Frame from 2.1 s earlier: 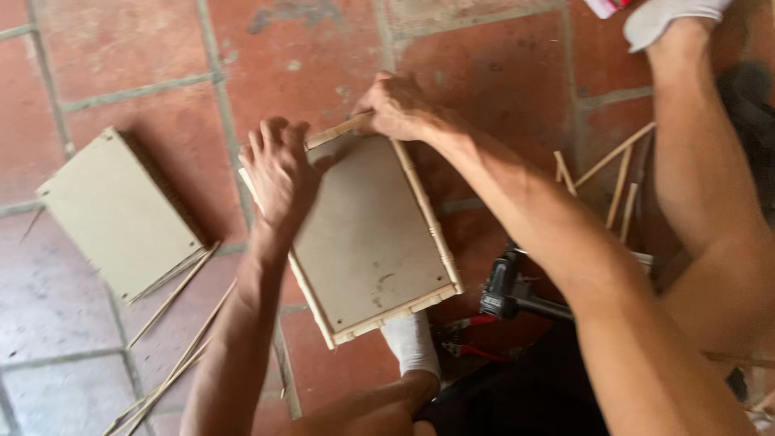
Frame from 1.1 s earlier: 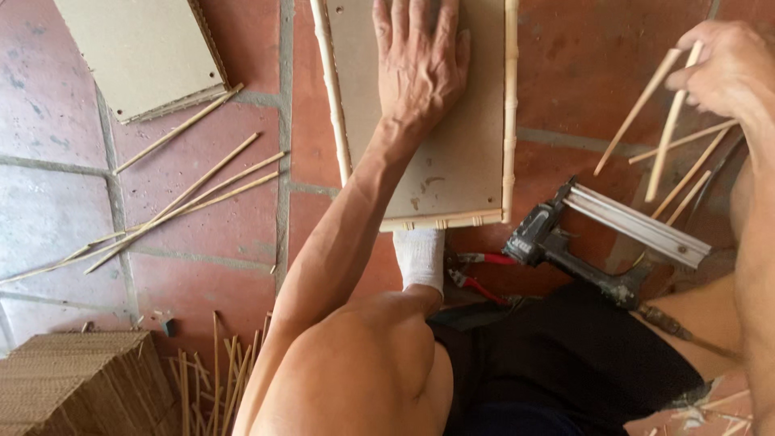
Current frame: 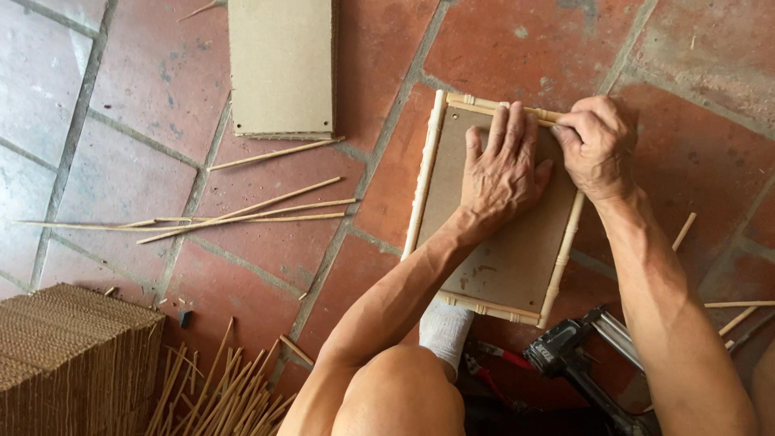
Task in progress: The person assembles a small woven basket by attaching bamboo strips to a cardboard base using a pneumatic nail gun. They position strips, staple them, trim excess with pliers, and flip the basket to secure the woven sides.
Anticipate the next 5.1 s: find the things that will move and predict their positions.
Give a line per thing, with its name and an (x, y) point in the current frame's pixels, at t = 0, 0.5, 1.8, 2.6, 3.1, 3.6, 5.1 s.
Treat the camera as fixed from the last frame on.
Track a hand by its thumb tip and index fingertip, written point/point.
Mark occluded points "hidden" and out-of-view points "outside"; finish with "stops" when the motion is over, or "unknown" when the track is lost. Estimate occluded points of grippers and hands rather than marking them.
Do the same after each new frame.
black pneumatic nail gun: (572, 354) (572, 354) (608, 209) (601, 207) (590, 203) (579, 201) (515, 186)
short bamboo strip: (506, 113) (516, 127) (519, 115) (514, 114) (519, 114) (525, 112) (527, 109)
left hand: (546, 164)/(529, 113) (542, 168)/(529, 118) (551, 160)/(561, 117) (549, 159)/(556, 117) (527, 150)/(531, 98) (509, 149)/(517, 93) (455, 134)/(464, 79)
right hand: (554, 126)/(566, 127) (670, 221)/(684, 205) (599, 226)/(628, 204) (592, 223)/(623, 210) (588, 215)/(606, 193) (583, 210)/(606, 201) (542, 194)/(544, 175)

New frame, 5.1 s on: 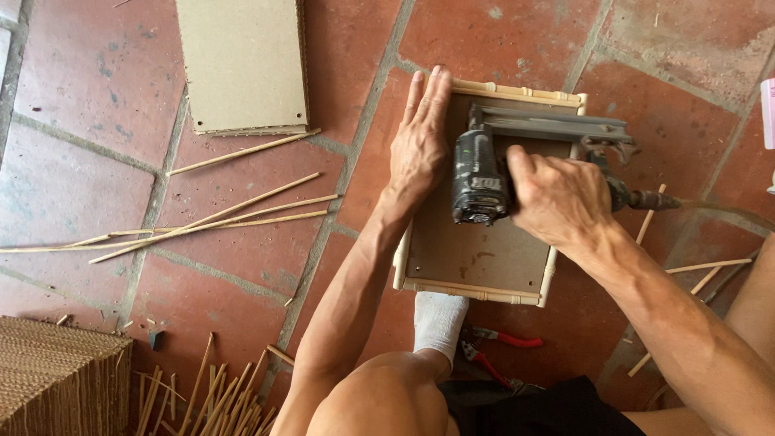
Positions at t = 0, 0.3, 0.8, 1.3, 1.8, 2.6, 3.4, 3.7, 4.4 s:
woven rattan basket with cardboard base: (487, 194) (487, 193) (487, 192) (488, 192) (477, 190) (488, 186) (487, 168) (509, 128) (497, 145)
black pneumatic nail gun: (496, 173) (486, 169) (470, 165) (554, 228) (566, 325) (563, 333) (570, 335) (566, 336) (769, 309)
short bamboo strip: (506, 96) (506, 96) (508, 96) (507, 97) (495, 96) (517, 94) (609, 172) (603, 195) hidden
left hand: (432, 123)/(440, 68) (442, 121)/(427, 66) (441, 126)/(410, 68) (424, 113)/(421, 70) (417, 217)/(401, 189) (427, 199)/(419, 159) (467, 142)/(501, 95) (483, 176)/(518, 159) (460, 184)/(520, 170)
right hand: (521, 180)/(523, 161) (512, 168)/(521, 168) (502, 166)/(504, 158) (573, 242)/(577, 202) (552, 352)/(581, 322) (552, 214)/(545, 207) (555, 324)/(575, 295) (557, 359)/(566, 325) (713, 336)/(741, 298)

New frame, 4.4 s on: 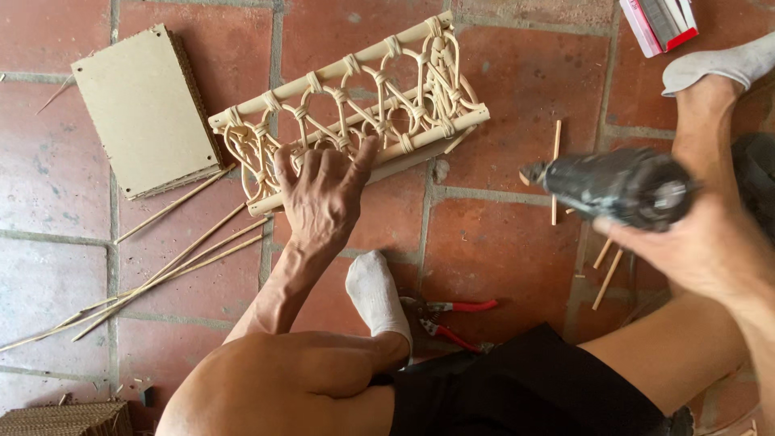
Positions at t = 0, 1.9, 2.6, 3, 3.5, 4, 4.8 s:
woven rattan basket with cardboard base: (351, 119) (344, 101) (381, 169) (393, 190) (394, 201) (385, 196) (388, 177)
black pneumatic nail gun: (618, 188) (537, 57) (547, 253) (523, 259) stops
short bamboo strip: hidden hidden (469, 134) (478, 161) (485, 182) (473, 169) (473, 151)
left hand: (343, 164)/(371, 134) (385, 135)/(373, 101) (362, 123)/(367, 102) (370, 148)/(370, 135) (374, 159)/(373, 148) (366, 158)/(366, 148) (219, 262)/(211, 248)
right hand: (610, 232)/(625, 190) (559, 94)/(560, 64) (554, 253)/(547, 260) (515, 174)/(522, 152) (405, 152)/(428, 141) (493, 83)/(488, 66) unknown

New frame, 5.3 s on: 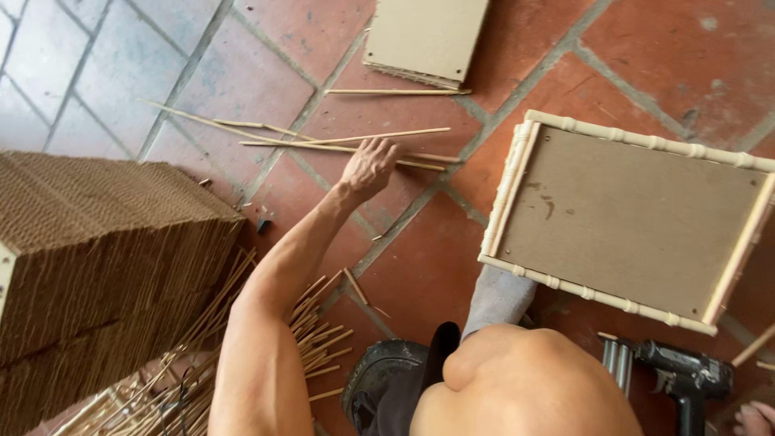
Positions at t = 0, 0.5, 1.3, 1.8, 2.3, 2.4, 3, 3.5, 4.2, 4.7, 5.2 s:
black pneumatic nail gun: (681, 375) (681, 375) (681, 375) (681, 375) (681, 375) (681, 375) (681, 375) (681, 375) (681, 375) (681, 375) (691, 405)
red-handled pliers: (549, 370) (549, 370) (549, 370) (549, 370) (549, 370) (549, 370) (549, 370) (535, 348) (527, 320) (529, 340) (546, 350)
pair of long bamboo strips: (327, 145) (511, 265) (552, 281) (523, 281) (508, 257) (496, 248) (485, 241) (492, 247) (509, 275) (338, 178) (354, 170)
long bamboo strip: (345, 138) (459, 194) (407, 145) stops
left hand: (392, 160)/(400, 149) (510, 254)/(522, 246) (464, 245)/(470, 237) (477, 254)/(482, 246) (491, 248)/(490, 239) (493, 246)/(492, 237) (497, 249)/(494, 241) (493, 246)/(489, 239) (530, 282)/(524, 277) (452, 197)/(453, 182) (646, 221)/(671, 221)
right hand: (722, 383)/(730, 380) (601, 336)/(621, 315) (604, 291)/(603, 280) (595, 306)/(604, 300) (612, 294)/(621, 294) (617, 291)/(626, 291) (620, 293)/(628, 294) (528, 368)/(550, 341) (500, 323)/(520, 305) (515, 351)/(538, 337) (622, 366)/(636, 352)

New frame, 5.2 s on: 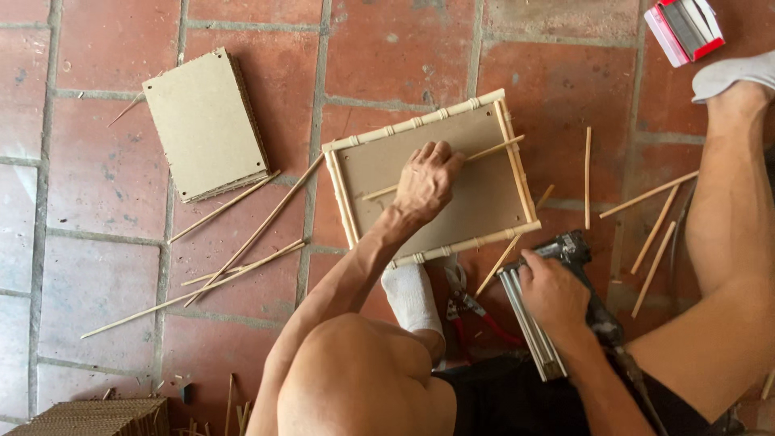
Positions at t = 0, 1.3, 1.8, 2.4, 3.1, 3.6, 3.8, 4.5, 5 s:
woven rattan basket with cardboard base: (431, 182) (427, 181) (424, 175) (423, 180) (423, 178) (424, 181) (422, 176) (423, 177) (416, 174)
black pneumatic nail gun: (563, 264) (558, 258) (558, 258) (590, 262) (526, 160) (523, 162) (509, 169) (473, 178) (444, 181)
medium-length bamboo strip: (443, 167) (419, 133) (412, 135) (411, 135) (413, 135) (412, 136) (415, 130) (416, 127) (410, 124)
left hand: (443, 167)/(457, 157) (440, 130)/(455, 112) (468, 124)/(477, 114) (466, 119)/(476, 113) (460, 126)/(479, 112) (460, 123)/(478, 112) (437, 121)/(452, 111) (400, 137)/(417, 124) (372, 143)/(383, 132)
right hand: (519, 272)/(520, 255) (502, 108)/(499, 102) (550, 135)/(552, 122) (602, 295)/(598, 296) (537, 181)/(541, 146) (531, 185)/(536, 148) (527, 181)/(523, 153) (503, 180)/(486, 159) (477, 178)/(457, 161)

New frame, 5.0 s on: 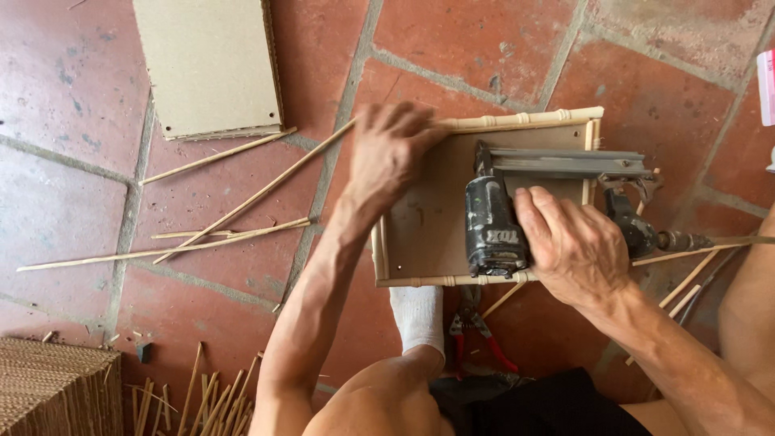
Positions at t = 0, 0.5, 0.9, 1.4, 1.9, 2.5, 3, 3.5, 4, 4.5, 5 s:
woven rattan basket with cardboard base: (478, 200) (488, 197) (490, 194) (485, 195) (488, 198) (475, 195) (450, 110) (480, 187) (484, 205) (486, 207) (476, 212)
black pneumatic nail gun: (509, 216) (474, 214) (439, 213) (422, 216) (474, 222) (573, 354) (552, 351) stops
medium-length bamboo strip: (478, 128) (484, 127) (487, 124) (486, 126) (487, 128) (481, 126) (386, 158) (469, 259) (474, 274) (474, 277) (462, 286)
medium-length bamboo strip: (504, 298) (504, 298) (504, 298) (504, 298) (504, 298) (504, 298) (504, 298) (673, 206) (528, 164) (495, 135) (499, 146)
left hand: (425, 138)/(442, 127) (400, 134)/(413, 123) (396, 126)/(396, 114) (391, 123)/(389, 109) (387, 126)/(391, 122) (481, 147)/(464, 119) (395, 158)/(402, 156) (369, 153)/(349, 121) (395, 164)/(361, 112) (382, 127)/(377, 116) (378, 132)/(376, 129)
right hand: (539, 214)/(524, 189) (499, 213)/(495, 186) (478, 208)/(465, 182) (458, 207)/(446, 184) (506, 233)/(499, 199) (579, 360)/(584, 331) (516, 286)/(540, 296) (628, 226)/(630, 213) (510, 152)/(514, 153) (483, 135)/(486, 137) (478, 139)/(478, 149)

